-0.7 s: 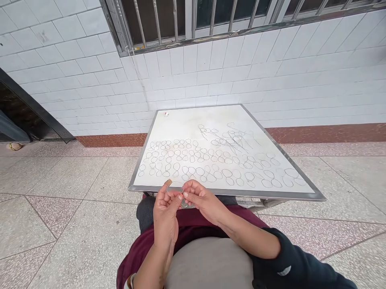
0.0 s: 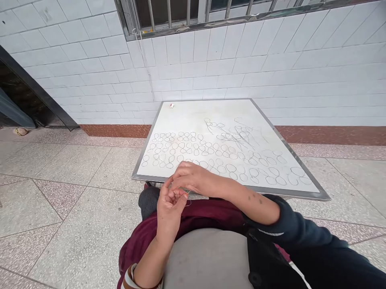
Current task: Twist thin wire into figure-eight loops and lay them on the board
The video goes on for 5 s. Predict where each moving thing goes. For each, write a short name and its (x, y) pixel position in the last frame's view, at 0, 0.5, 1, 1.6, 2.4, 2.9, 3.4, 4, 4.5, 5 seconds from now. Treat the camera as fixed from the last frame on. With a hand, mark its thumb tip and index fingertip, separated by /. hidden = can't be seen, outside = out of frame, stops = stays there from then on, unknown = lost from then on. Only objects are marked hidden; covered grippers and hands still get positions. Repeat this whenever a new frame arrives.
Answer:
right hand: (176, 186)/(174, 194) (181, 188)/(183, 195) (186, 185)/(182, 194) (193, 182)/(181, 191) (189, 182)/(183, 193) (186, 185)/(185, 196) (180, 185)/(177, 189) (181, 191)/(180, 193) (181, 178)/(178, 180) (182, 185)/(176, 181)

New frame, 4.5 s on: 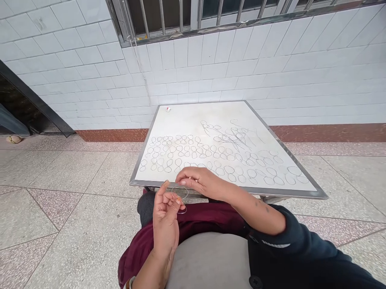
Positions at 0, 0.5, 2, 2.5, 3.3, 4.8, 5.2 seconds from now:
thin wire piece: (182, 201) (181, 202) (190, 200) (180, 198) (181, 195) stops
left hand: (178, 197)/(167, 182) (179, 200)/(166, 184) (187, 197)/(175, 182) (175, 195)/(164, 183) (176, 193)/(171, 183) (177, 192)/(165, 180) (182, 194)/(170, 181)
right hand: (179, 183)/(176, 185) (180, 190)/(175, 186) (197, 186)/(179, 187) (182, 194)/(179, 196) (184, 192)/(183, 196) (189, 188)/(187, 194) (185, 193)/(184, 195)

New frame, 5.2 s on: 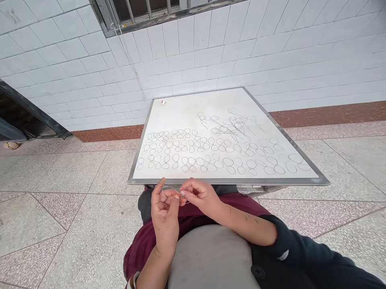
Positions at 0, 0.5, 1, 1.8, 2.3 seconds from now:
right hand: (181, 192)/(181, 194) (182, 190)/(181, 191) (185, 188)/(183, 190) (176, 206)/(172, 188) (176, 206)/(174, 188)

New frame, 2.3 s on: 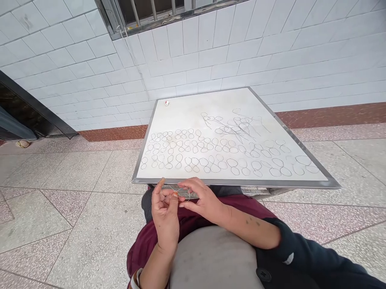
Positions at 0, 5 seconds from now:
left hand: (175, 193)/(163, 180) (154, 182)/(153, 181)
right hand: (180, 205)/(177, 187) (205, 129)/(204, 133)

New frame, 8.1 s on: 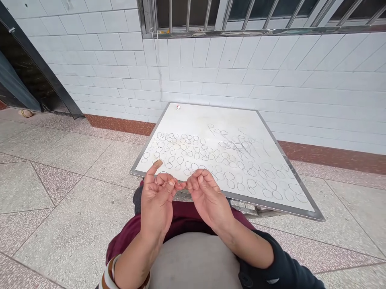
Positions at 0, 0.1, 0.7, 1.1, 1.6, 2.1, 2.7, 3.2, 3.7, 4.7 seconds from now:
thin wire piece: (183, 184) (184, 187) (184, 191) (185, 193) (183, 191) (184, 192) (187, 190) (187, 191) (186, 188) (183, 187)
left hand: (174, 180)/(163, 162) (177, 182)/(165, 162) (182, 187)/(173, 165) (183, 189)/(175, 166) (179, 186)/(169, 167) (180, 188)/(175, 172) (185, 187)/(179, 172) (187, 186)/(181, 171) (182, 183)/(174, 169) (178, 185)/(175, 171)
right hand: (200, 176)/(195, 179) (202, 178)/(195, 180) (194, 189)/(184, 190) (193, 187)/(183, 192) (186, 193)/(188, 184) (187, 191)/(184, 191) (192, 189)/(189, 194) (194, 189)/(189, 194) (192, 188)/(189, 187) (189, 185)/(187, 186)

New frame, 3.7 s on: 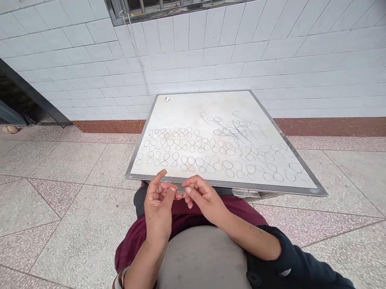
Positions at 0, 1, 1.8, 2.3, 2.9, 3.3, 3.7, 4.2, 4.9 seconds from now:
thin wire piece: (180, 190) (176, 190) (176, 197) (178, 196) (180, 195) (182, 195) (180, 197) (179, 199) (182, 203)
left hand: (174, 186)/(165, 172) (170, 189)/(166, 173) (171, 193)/(163, 178) (174, 195)/(163, 180) (174, 195)/(164, 177) (180, 193)/(167, 175) (179, 191)/(168, 174) (178, 192)/(167, 175) (179, 196)/(166, 175)
right hand: (186, 189)/(183, 189) (182, 188)/(180, 188) (177, 195)/(179, 197) (177, 195)/(179, 195) (181, 192)/(182, 192) (182, 192)/(183, 193) (183, 195)/(183, 196) (182, 197)/(180, 194) (181, 190)/(173, 186)

